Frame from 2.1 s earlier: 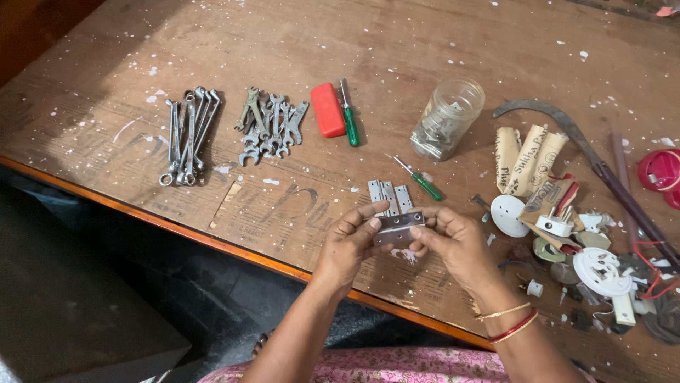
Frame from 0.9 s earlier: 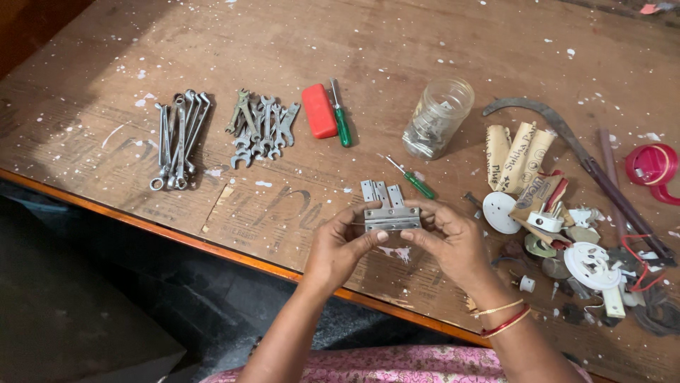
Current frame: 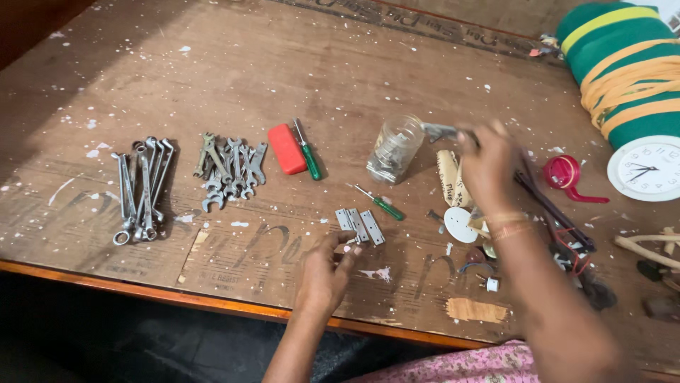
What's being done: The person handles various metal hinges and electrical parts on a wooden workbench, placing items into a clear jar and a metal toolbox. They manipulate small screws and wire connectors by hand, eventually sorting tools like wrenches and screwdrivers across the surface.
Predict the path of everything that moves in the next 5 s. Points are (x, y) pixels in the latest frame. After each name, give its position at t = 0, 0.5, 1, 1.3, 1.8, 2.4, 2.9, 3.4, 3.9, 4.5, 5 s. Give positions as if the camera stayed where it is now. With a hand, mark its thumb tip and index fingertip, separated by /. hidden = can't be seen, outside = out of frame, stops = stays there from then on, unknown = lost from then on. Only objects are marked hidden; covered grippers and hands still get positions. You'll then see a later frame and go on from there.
steel butt hinge: (441, 132) (399, 125) hidden hidden hidden hidden hidden hidden hidden hidden hidden
steel butt hinge: (358, 224) (358, 224) (358, 224) (351, 223) (364, 234) (372, 245) (370, 246) (375, 238) (382, 237) (386, 250) (377, 242)
left hand: (358, 251)/(351, 236) (348, 251)/(343, 228) (327, 233)/(323, 217) (326, 239)/(320, 220) (353, 241)/(343, 227) (369, 254)/(364, 228) (355, 253)/(365, 250) (352, 247)/(363, 236) (365, 264)/(369, 255) (362, 276)/(365, 276) (354, 255)/(355, 236)
right hand: (460, 138)/(461, 130) (418, 130)/(403, 122) (375, 179)/(378, 174) (353, 233)/(364, 226) (382, 245)/(382, 241) (377, 262)/(373, 246) (380, 256)/(373, 249) (387, 250)/(377, 244) (381, 258)/(382, 236) (400, 233)/(394, 226) (398, 240)/(389, 231)

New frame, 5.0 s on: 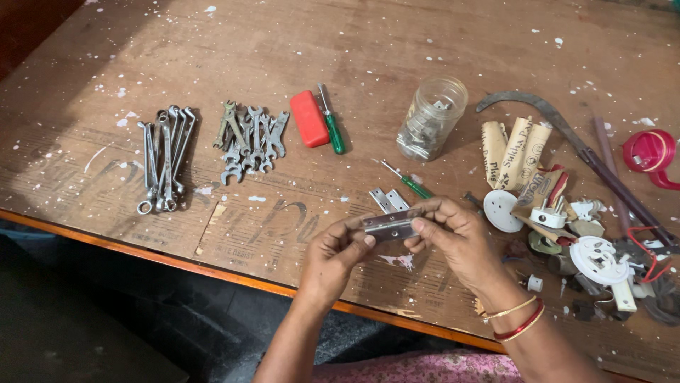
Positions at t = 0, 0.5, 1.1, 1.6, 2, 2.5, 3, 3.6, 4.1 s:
steel butt hinge: (389, 228) (386, 228) (388, 232) (391, 231) (382, 225) (464, 149) (443, 99) hidden hidden
left hand: (369, 239)/(372, 218) (362, 235)/(366, 213) (358, 231)/(367, 224) (375, 245)/(367, 208) (369, 232)/(368, 222) (360, 216)/(359, 203) (360, 216)/(358, 204) (360, 216)/(357, 204) (385, 224)/(380, 207)
right hand: (420, 224)/(411, 214) (416, 225)/(407, 214) (415, 234)/(399, 209) (404, 239)/(397, 217) (408, 235)/(402, 215) (485, 159)/(487, 147) (453, 91)/(451, 84) (419, 207)/(427, 195) (432, 218)/(428, 214)

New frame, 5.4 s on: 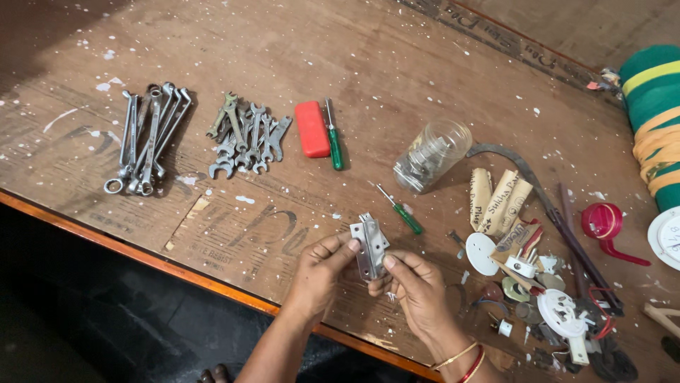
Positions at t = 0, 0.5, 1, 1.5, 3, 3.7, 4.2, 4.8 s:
steel butt hinge: (370, 249) (377, 243) (387, 260) (373, 258) (389, 271) (377, 275) (384, 276) (377, 274)
left hand: (356, 244)/(367, 235) (367, 266)/(375, 252) (372, 279)/(378, 260) (359, 252)/(358, 242) (381, 278)/(386, 268) (373, 248)/(370, 262) (376, 256)/(376, 251) (364, 252)/(379, 255)
right hand: (392, 262)/(381, 258) (398, 255)/(405, 227) (399, 254)/(400, 245) (401, 252)/(396, 243) (417, 241)/(399, 254) (391, 263)/(387, 259) (390, 270)/(390, 262) (387, 271)/(394, 262)

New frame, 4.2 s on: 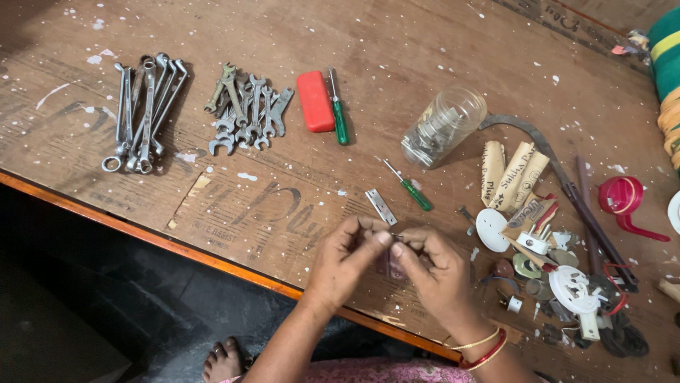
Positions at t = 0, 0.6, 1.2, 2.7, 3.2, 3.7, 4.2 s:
steel butt hinge: (393, 257) (386, 255) (394, 239) (389, 249) (394, 236) (394, 249) (393, 255)
left hand: (384, 235)/(384, 230) (372, 231)/(387, 235) (386, 245)/(388, 237) (373, 238)/(383, 222) (384, 246)/(390, 236) (385, 247)/(390, 240) (388, 250)/(394, 245)
right hand: (398, 250)/(399, 242) (395, 251)/(403, 242) (404, 249)/(409, 239) (403, 249)/(401, 237) (410, 239)/(410, 233) stops

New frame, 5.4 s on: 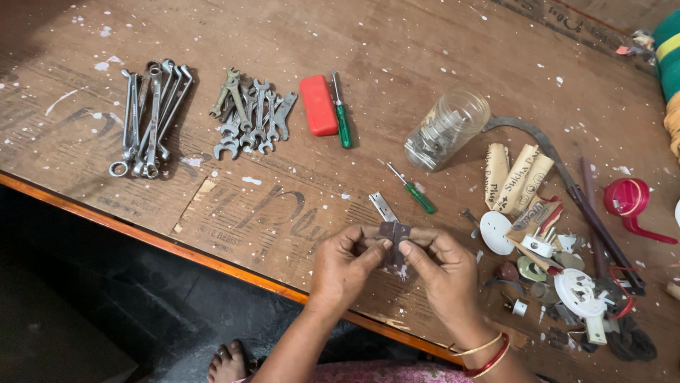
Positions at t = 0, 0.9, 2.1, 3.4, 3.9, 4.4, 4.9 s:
steel butt hinge: (394, 243) (367, 231) (372, 236) (388, 243) (397, 243) (391, 244) (366, 239)
left hand: (385, 246)/(386, 239) (366, 232)/(375, 222) (364, 229)/(376, 219) (375, 237)/(383, 229) (390, 254)/(389, 230) (382, 242)/(384, 225) (359, 228)/(366, 212)
right hand: (406, 248)/(406, 235) (357, 302)/(362, 264) (390, 261)/(394, 233) (407, 270)/(408, 247) (413, 263)/(397, 249) (409, 256)/(397, 247) (373, 275)/(386, 239)

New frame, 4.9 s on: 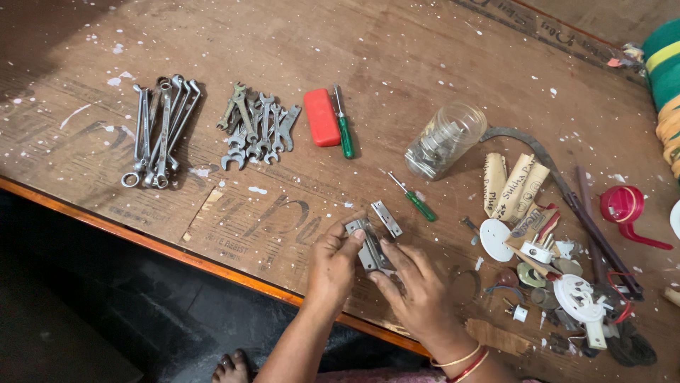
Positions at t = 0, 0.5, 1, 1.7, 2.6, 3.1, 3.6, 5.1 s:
steel butt hinge: (367, 244) (384, 232) (376, 245) (457, 135) hidden hidden hidden hidden
steel butt hinge: (386, 219) (386, 219) (386, 219) (386, 219) (384, 228) (383, 243) (388, 239) (407, 254)
left hand: (360, 233)/(367, 217) (366, 235)/(369, 215) (365, 232)/(365, 220) (359, 223)/(360, 212) (358, 228)/(356, 215) (377, 237)/(371, 222) (371, 249)/(366, 221) (361, 257)/(363, 236)
right hand: (374, 279)/(387, 244) (389, 258)/(394, 232) (389, 261)/(386, 246) (481, 127)/(466, 121) (393, 237)/(401, 231) (386, 265)/(395, 260) (371, 269)/(375, 256) (393, 263)/(381, 255)

